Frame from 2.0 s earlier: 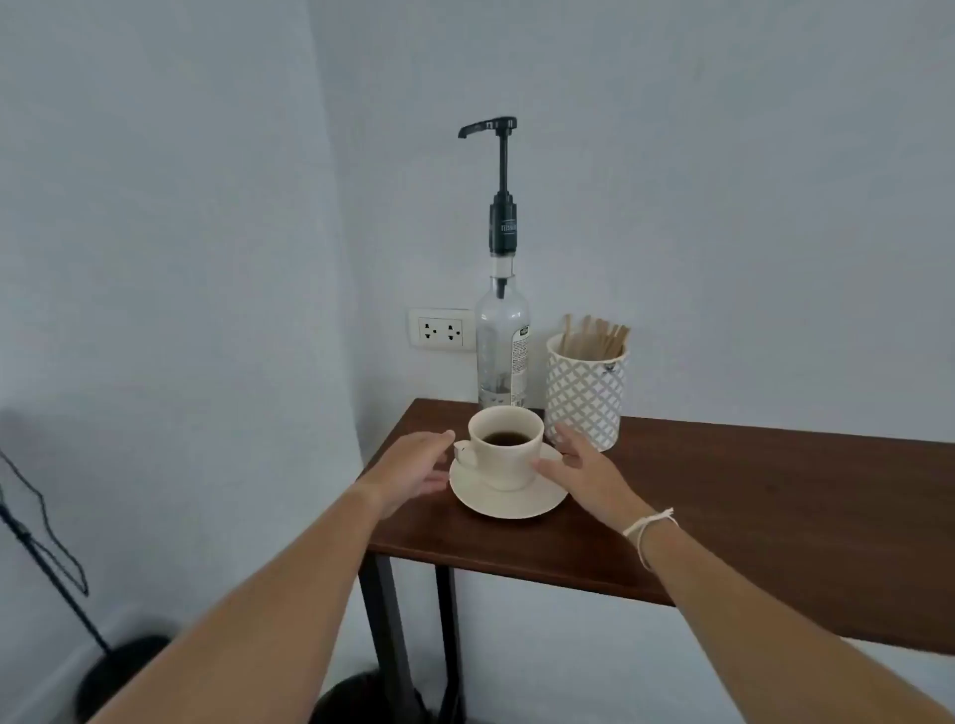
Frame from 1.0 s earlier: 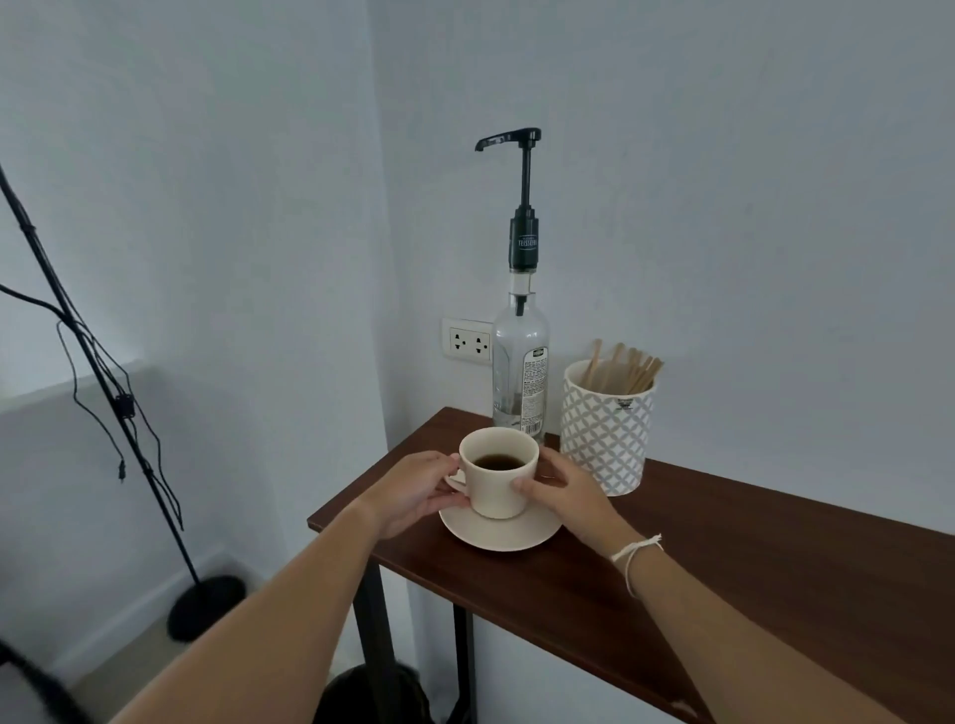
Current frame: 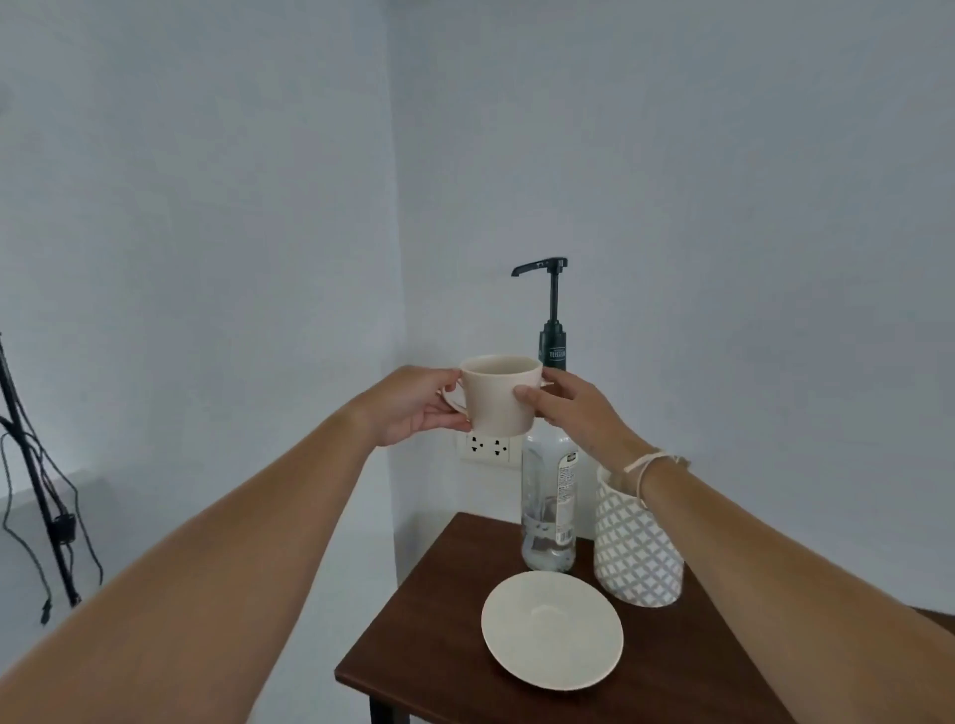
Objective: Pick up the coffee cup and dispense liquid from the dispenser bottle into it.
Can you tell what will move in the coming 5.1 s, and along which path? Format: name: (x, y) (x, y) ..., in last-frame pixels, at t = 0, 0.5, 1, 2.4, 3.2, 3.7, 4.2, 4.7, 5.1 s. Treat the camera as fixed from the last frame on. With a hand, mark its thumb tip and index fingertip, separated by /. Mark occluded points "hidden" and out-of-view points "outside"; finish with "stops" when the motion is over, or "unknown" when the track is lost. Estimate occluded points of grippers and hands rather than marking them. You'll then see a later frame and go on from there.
cream coffee cup: (500, 396) (503, 347) (500, 339) (510, 317) (508, 319) (508, 323) (507, 326) (506, 331) (509, 336)
black dispenser pump head: (546, 264) (546, 264) (536, 265) (535, 268) (532, 271) (533, 276) (532, 280) stops
left hand: (461, 377)/(454, 392) (465, 329)/(457, 341) (462, 319)/(454, 334) (471, 297)/(463, 309) (469, 302)/(461, 312) (468, 306)/(461, 314) (468, 309)/(459, 317) (468, 313)/(460, 322) (469, 317)/(462, 328)
right hand: (515, 388)/(517, 372) (550, 294)/(546, 315) (542, 242)/(532, 280) (546, 260)/(538, 285) (544, 259)/(542, 285) (545, 266)/(545, 289) (542, 270)/(546, 290) (544, 274)/(551, 294) (544, 277)/(546, 299)

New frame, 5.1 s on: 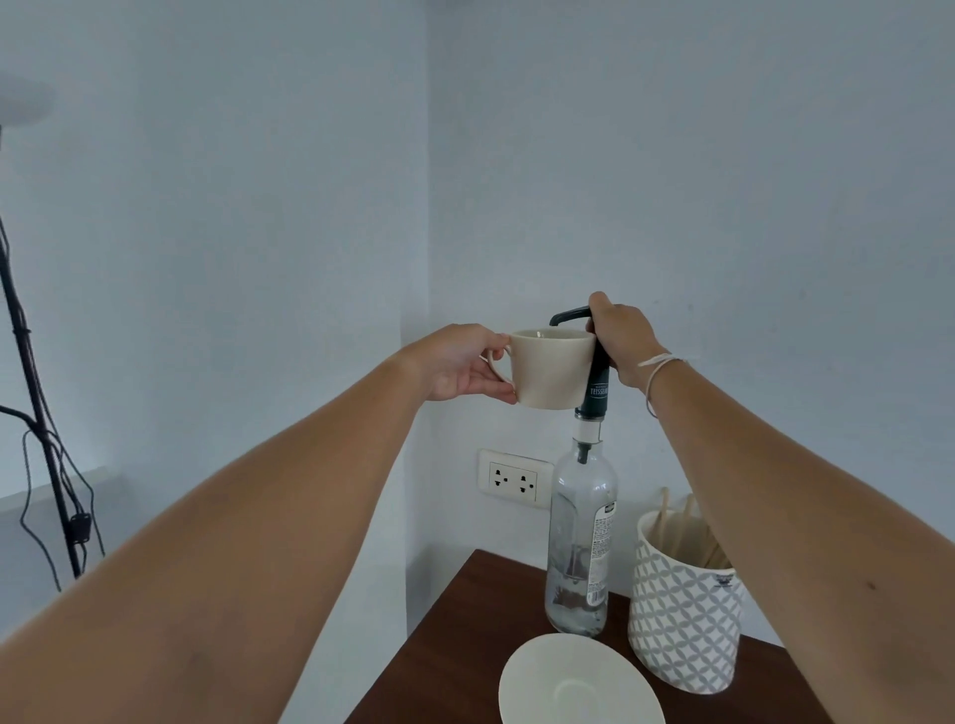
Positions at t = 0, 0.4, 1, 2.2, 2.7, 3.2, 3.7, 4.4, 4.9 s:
cream coffee cup: (551, 369) (551, 357) (552, 354) (551, 363) (550, 370) (547, 375) (553, 371) (553, 369) (558, 409)
black dispenser pump head: (577, 313) (578, 302) (579, 301) (577, 312) (576, 317) (573, 322) (579, 305) (592, 289) (592, 289)
left hand: (506, 344)/(498, 357) (507, 333)/(498, 345) (506, 331)/(498, 342) (506, 340)/(498, 351) (505, 348)/(497, 359) (504, 351)/(496, 365) (508, 346)/(499, 360) (506, 345)/(499, 358) (509, 381)/(501, 398)
right hand: (592, 302)/(593, 327) (590, 294)/(582, 320) (590, 289)/(589, 314) (593, 300)/(599, 324) (593, 305)/(590, 331) (591, 310)/(594, 334) (588, 295)/(582, 319) (599, 314)/(594, 354) (590, 405)/(584, 388)

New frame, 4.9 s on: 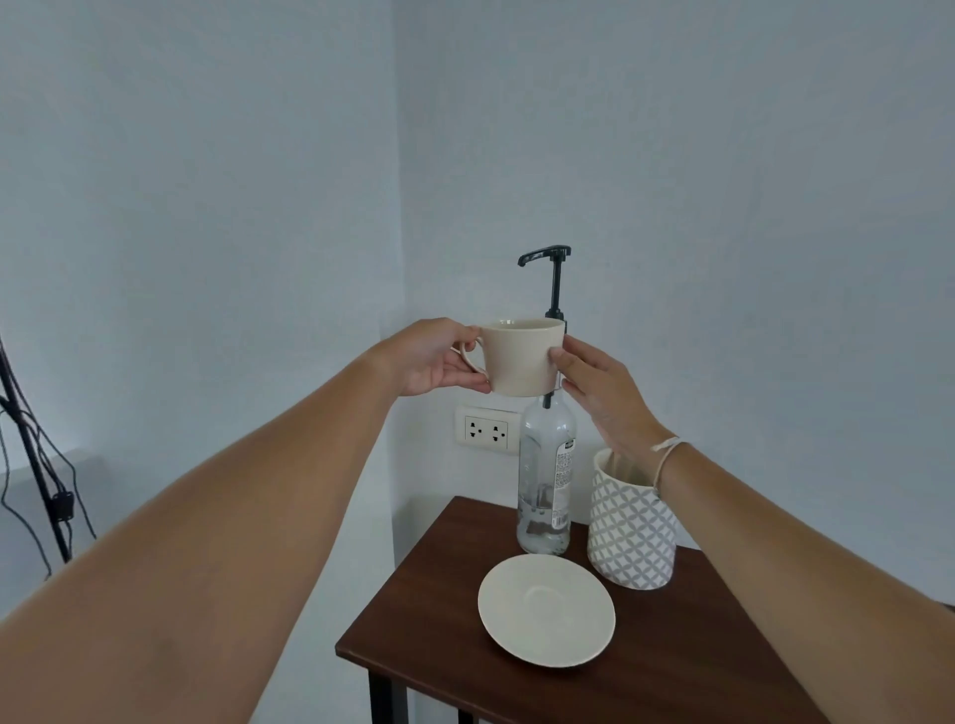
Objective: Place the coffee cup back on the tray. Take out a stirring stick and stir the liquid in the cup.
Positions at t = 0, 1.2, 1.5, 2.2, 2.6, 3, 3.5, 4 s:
cream coffee cup: (522, 357) (546, 570) (547, 580) stops
wooden stirring stick: hidden hidden hidden hidden hidden hidden (672, 468) (669, 441)
left hand: (480, 335)/(472, 349) (503, 551)/(513, 568) (503, 565)/(513, 575) (502, 568)/(515, 576) (504, 567)/(510, 582) (505, 565)/(520, 570) (503, 564)/(515, 570) (503, 565)/(513, 574)
right hand: (549, 352)/(543, 337) (564, 595)/(574, 551) (565, 609)/(575, 562) (565, 605)/(573, 563) (635, 515)/(626, 510) (694, 460)/(689, 462) (679, 454)/(676, 469) (697, 400)/(685, 404)

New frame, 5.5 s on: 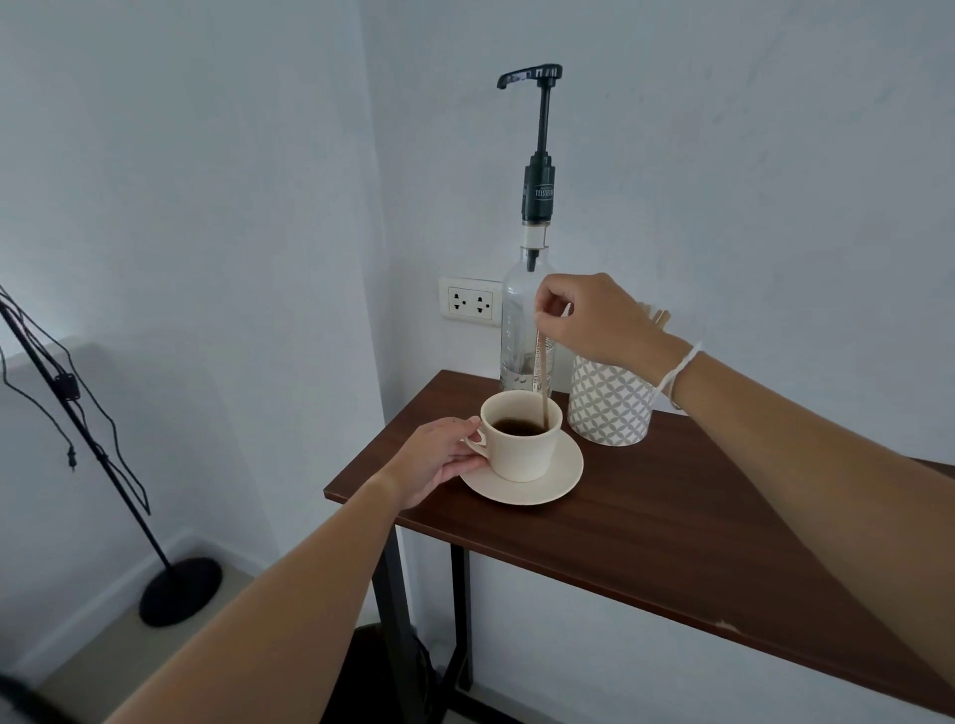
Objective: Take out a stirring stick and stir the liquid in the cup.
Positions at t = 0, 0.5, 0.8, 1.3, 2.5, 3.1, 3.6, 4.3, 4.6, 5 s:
wooden stirring stick: (543, 378) (517, 378) (531, 382) (506, 376) (507, 372) (515, 381) (519, 373) (518, 363) (533, 375) (545, 379)
right hand: (541, 315)/(538, 320) (522, 317)/(520, 322) (528, 321)/(526, 329) (509, 316)/(506, 325) (517, 313)/(513, 323) (517, 332)/(517, 336) (523, 317)/(520, 325) (532, 304)/(531, 310) (560, 303)/(559, 312) (584, 309)/(580, 320)

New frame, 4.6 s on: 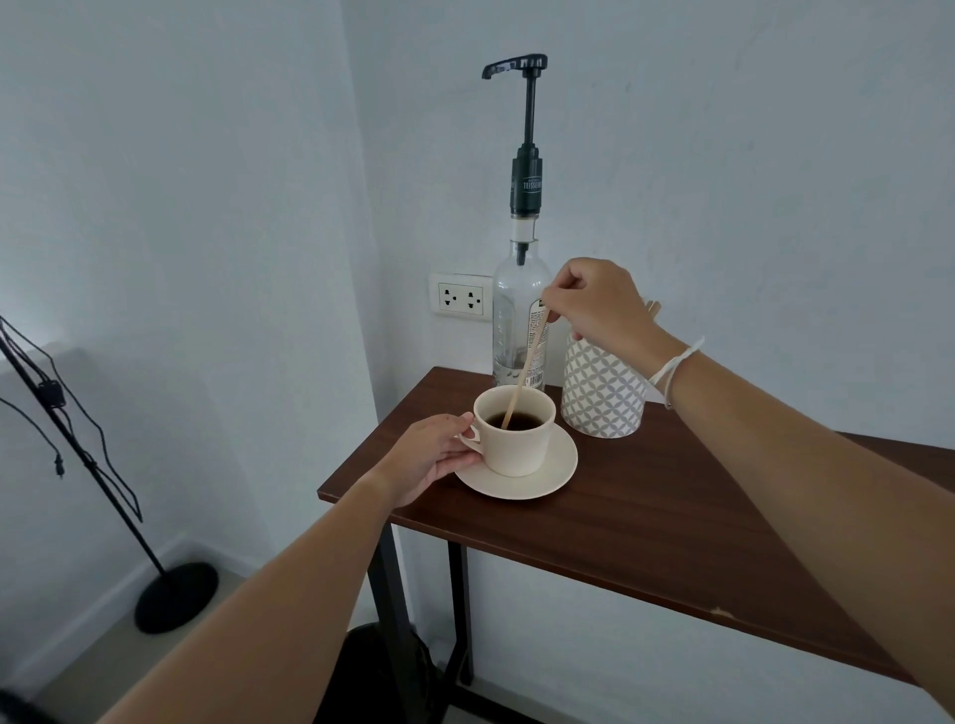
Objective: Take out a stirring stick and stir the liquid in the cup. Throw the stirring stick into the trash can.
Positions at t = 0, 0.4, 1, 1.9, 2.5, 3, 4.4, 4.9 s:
wooden stirring stick: (525, 369) (537, 373) (556, 393) (589, 422) (420, 381) (316, 392) (297, 511) (305, 543)
left hand: (475, 418)/(481, 432) (473, 419)/(482, 429) (476, 418)/(486, 427) (404, 420)/(411, 436) (299, 384)/(316, 349) (284, 365)/(313, 337) (291, 347)/(320, 335) (290, 347)/(320, 336)
right hand: (551, 296)/(550, 305) (575, 302)/(571, 312) (609, 341)/(612, 354) (663, 427)/(650, 429) (484, 388)/(479, 385) (358, 389)/(350, 389) (325, 477)/(323, 486) (326, 512)/(333, 519)

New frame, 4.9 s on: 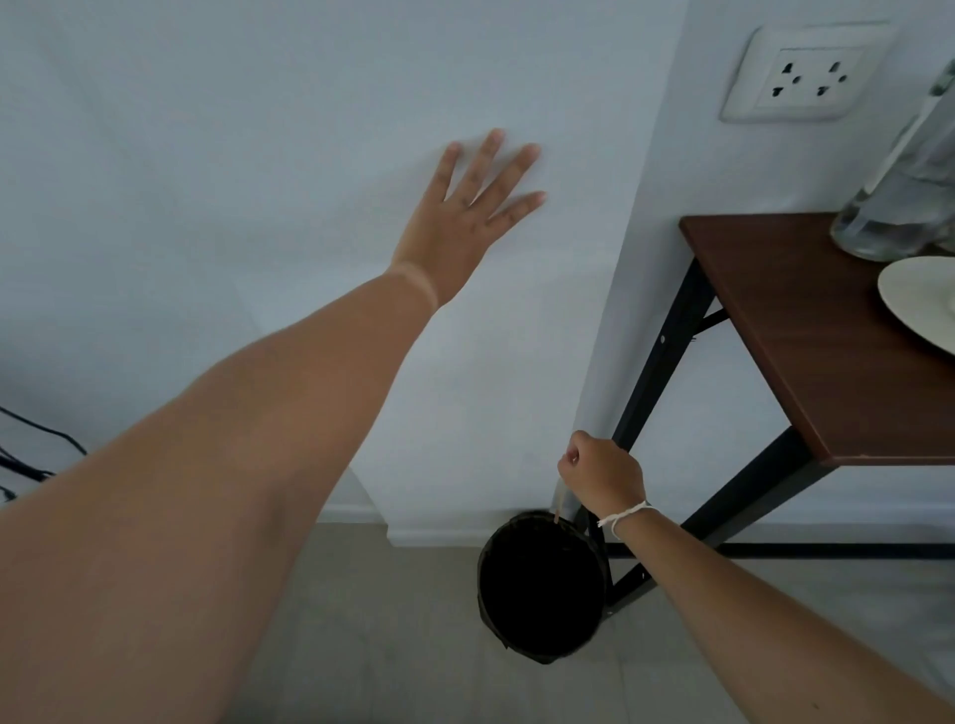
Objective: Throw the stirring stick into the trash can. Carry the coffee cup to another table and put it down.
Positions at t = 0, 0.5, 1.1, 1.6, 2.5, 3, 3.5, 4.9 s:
cream saucer: (928, 303) (928, 303) (928, 303) (928, 303) (928, 303) (937, 333) (942, 334) outside
left hand: (473, 226)/(555, 192) (469, 227)/(549, 194) (476, 240)/(530, 189) (650, 241)/(675, 143) (933, 329)/(860, 332) (954, 351)/(884, 324) outside/(914, 319) outside
right hand: (574, 452)/(577, 457) (587, 424)/(590, 430) (682, 285)/(676, 285) outside outside outside outside outside

